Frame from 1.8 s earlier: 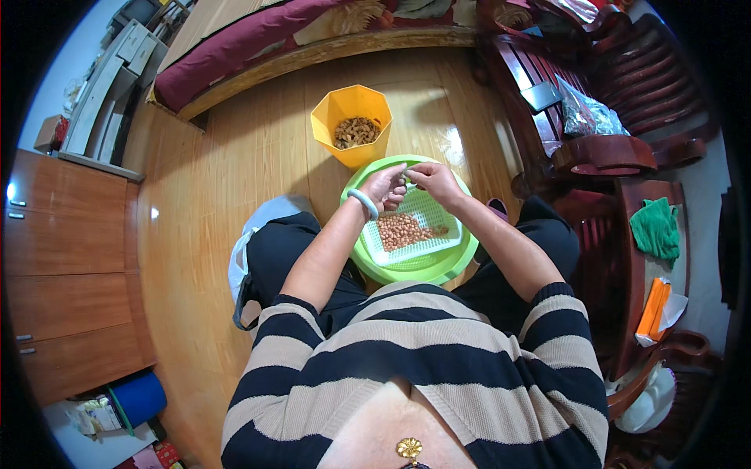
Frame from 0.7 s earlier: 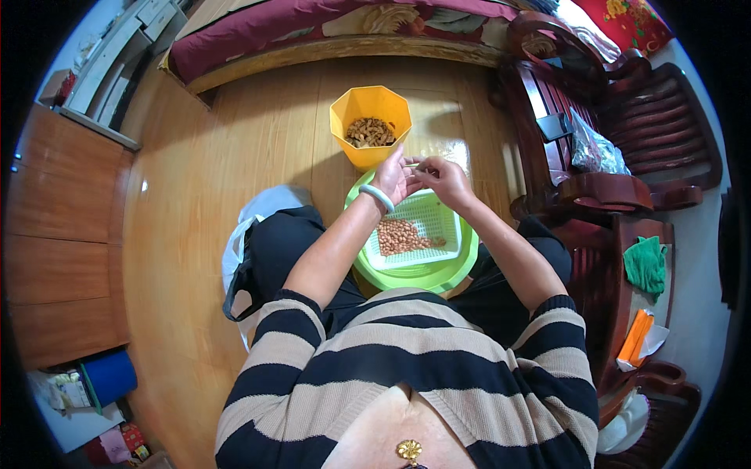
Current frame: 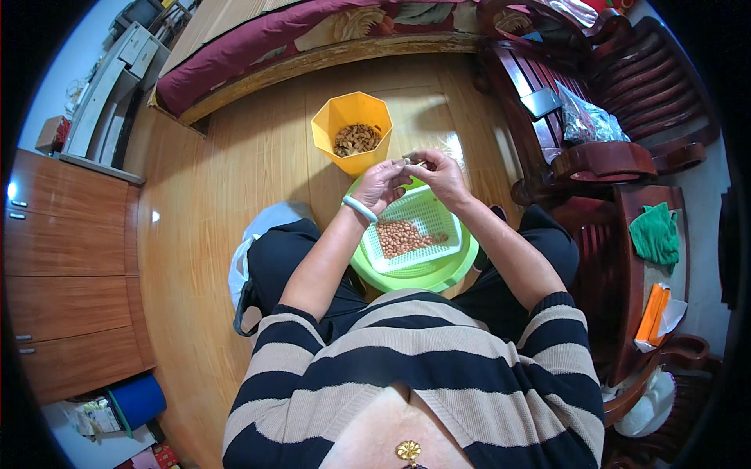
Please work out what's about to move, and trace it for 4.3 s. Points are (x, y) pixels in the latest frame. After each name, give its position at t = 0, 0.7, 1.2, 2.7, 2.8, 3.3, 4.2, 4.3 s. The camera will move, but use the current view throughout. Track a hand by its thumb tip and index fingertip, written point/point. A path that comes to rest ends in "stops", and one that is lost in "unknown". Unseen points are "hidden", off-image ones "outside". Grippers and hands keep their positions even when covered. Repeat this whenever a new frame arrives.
peanut pod: (408, 162) (402, 166) (411, 177) hidden hidden hidden hidden hidden
left hand: (400, 161)/(408, 164) (399, 163)/(410, 180) (400, 166)/(405, 180) (238, 249)/(245, 260) (254, 279)/(262, 284) (288, 246)/(287, 242) (294, 318)/(300, 315) (292, 327)/(298, 324)
right hand: (409, 168)/(409, 158) (405, 172)/(409, 171) (419, 166)/(409, 168) (412, 182)/(412, 177) (410, 185)/(409, 183) (415, 203)/(415, 203) (400, 207)/(402, 207) (398, 205)/(400, 205)

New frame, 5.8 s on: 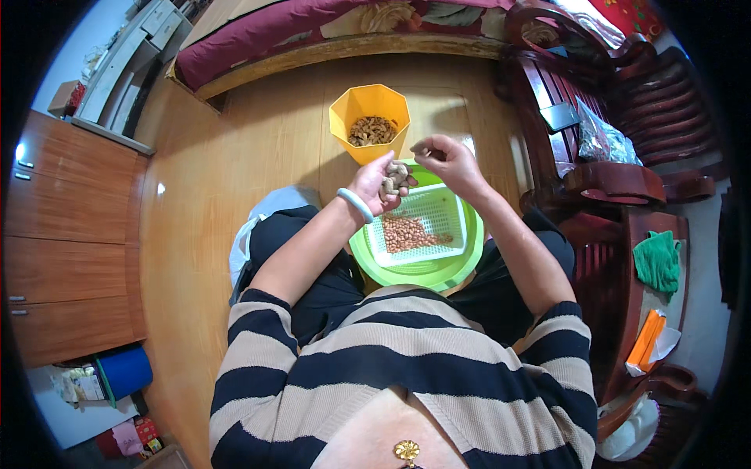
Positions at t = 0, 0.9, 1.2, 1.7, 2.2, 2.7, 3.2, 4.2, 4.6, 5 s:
handful of unshelled peanuts: (395, 178) (403, 187) (405, 194) (411, 194) (405, 202) (404, 196) (395, 176) (403, 181) stops
peanut pod: (421, 151) (417, 160) (415, 166) (423, 178) (417, 177) (411, 176) (362, 117) hidden hidden hidden
left hand: (390, 152)/(405, 166) (407, 161)/(418, 166) (411, 167)/(421, 181) (412, 170)/(417, 190) (412, 178)/(412, 197) (407, 168)/(413, 187) (386, 151)/(398, 166) (404, 154)/(415, 167) (404, 159)/(417, 173) (407, 159)/(415, 175)
right hand: (416, 160)/(415, 151) (417, 164)/(417, 163) (415, 177)/(419, 175) (427, 175)/(421, 182) (432, 189)/(434, 192) (409, 181)/(410, 177) (384, 120)/(391, 111) (413, 162)/(413, 159) (411, 164)/(415, 162) (412, 169)/(412, 167)

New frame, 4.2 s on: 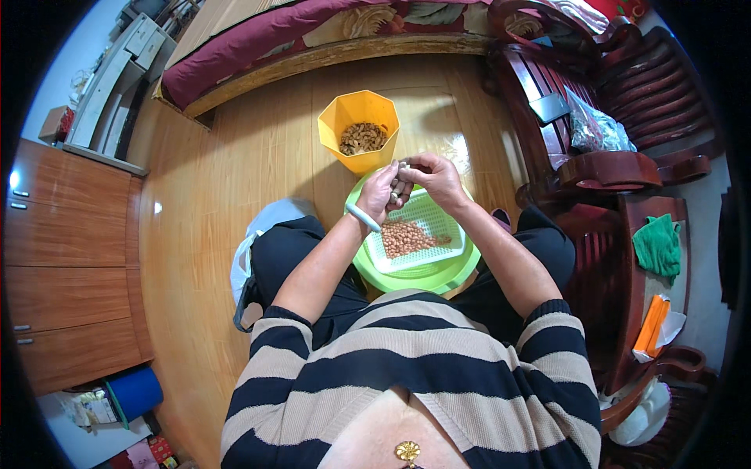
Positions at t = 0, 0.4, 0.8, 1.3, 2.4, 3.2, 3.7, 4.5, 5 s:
handful of unshelled peanuts: (397, 189) (400, 193) (397, 193) (397, 200) (404, 196) (417, 202) (398, 188) (372, 170) (374, 147)
peanut pod: (402, 164) (401, 166) (404, 169) (404, 168) (409, 173) (416, 174) (418, 170) (372, 129) hidden
left hand: (395, 161)/(408, 174) (396, 166)/(410, 179) (398, 166)/(408, 181) (400, 167)/(411, 185) (399, 167)/(413, 184) (415, 184)/(416, 192) (397, 214)/(386, 220) (375, 151)/(371, 163) (375, 123)/(373, 140)
right hand: (405, 169)/(405, 166) (403, 171)/(407, 169) (405, 176)/(404, 173) (406, 177)/(409, 179) (413, 169)/(408, 176) (418, 170)/(410, 175) (415, 170)/(415, 175) (369, 130)/(375, 127) (388, 133)/(389, 129)

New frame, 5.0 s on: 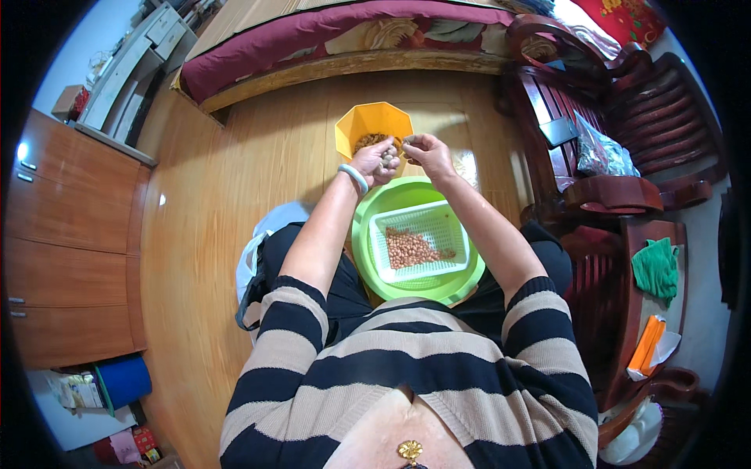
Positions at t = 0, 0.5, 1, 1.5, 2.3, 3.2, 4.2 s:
handful of unshelled peanuts: (388, 158) (396, 184) (410, 212) (409, 211) hidden (377, 165) (404, 193)
peanut pod: (407, 141) (410, 157) (412, 191) (412, 186) (427, 195) (387, 139) hidden
left hand: (391, 135)/(388, 151) (404, 148)/(401, 171) (413, 186)/(416, 204) (411, 181)/(412, 203) (422, 219)/(405, 227) (365, 148)/(382, 157) (407, 167)/(414, 182)
right hand: (403, 145)/(404, 142) (413, 164)/(410, 159) (416, 197)/(417, 196) (419, 189)/(418, 192) (425, 199)/(426, 202) (386, 141)/(390, 142) (425, 171)/(421, 170)

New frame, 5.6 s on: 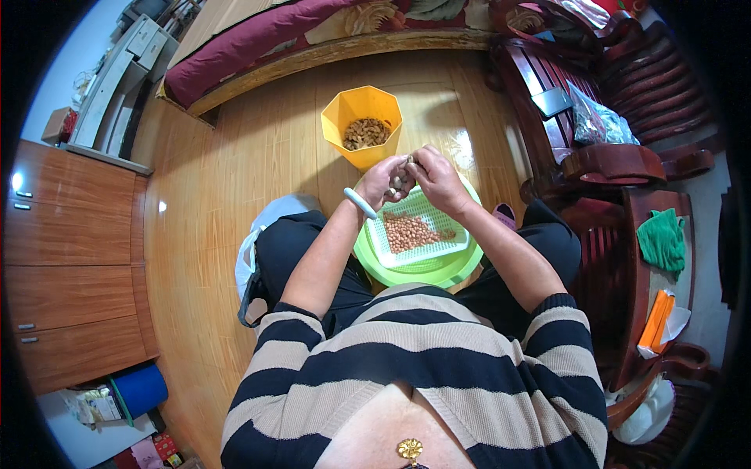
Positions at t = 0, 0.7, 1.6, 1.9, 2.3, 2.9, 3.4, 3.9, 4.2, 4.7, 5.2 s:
handful of unshelled peanuts: (398, 182) (406, 192) (392, 178) (385, 171) (390, 175) (391, 177) (389, 184) (388, 184) (391, 189) (402, 184) hidden
peanut pod: (410, 159) (415, 175) (396, 151) (358, 114) hidden hidden hidden hidden hidden hidden hidden
peanut pod: hidden hidden hidden hidden hidden (403, 147) (403, 148) (403, 152) (405, 159) (409, 163) (419, 182)
left hand: (403, 154)/(413, 173) (409, 168)/(416, 184) (386, 150)/(393, 171) (368, 138)/(391, 157) (372, 135)/(403, 154) (396, 148)/(403, 157) (395, 150)/(402, 161) (396, 150)/(401, 167) (401, 152)/(405, 174) (401, 154)/(411, 175) (412, 197)/(407, 193)
right hand: (410, 167)/(414, 165) (419, 173)/(413, 179) (390, 155)/(396, 155) (361, 109)/(372, 106) (387, 160)/(396, 157) (404, 154)/(404, 149) (403, 155)/(405, 151) (402, 159)/(405, 158) (406, 162)/(411, 163) (410, 157)/(410, 164) (421, 178)/(425, 179)

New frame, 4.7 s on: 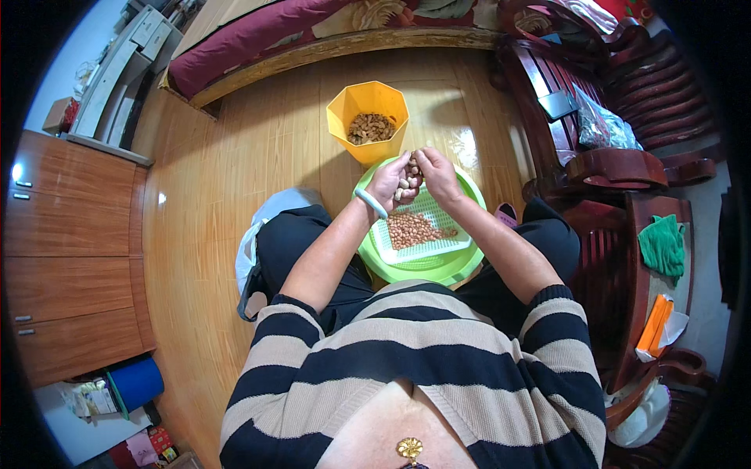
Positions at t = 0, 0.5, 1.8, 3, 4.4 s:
handful of unshelled peanuts: (406, 181) hidden (392, 173) (396, 177) (397, 182)
peanut pod: (413, 159) (423, 179) hidden hidden hidden
left hand: (406, 151)/(416, 172) (416, 194)/(410, 190) (380, 134)/(403, 150) (399, 145)/(408, 154) (400, 148)/(410, 166)
right hand: (415, 154)/(414, 160) (424, 175)/(428, 176) (396, 159)/(400, 153) (410, 146)/(407, 142) (408, 159)/(411, 158)

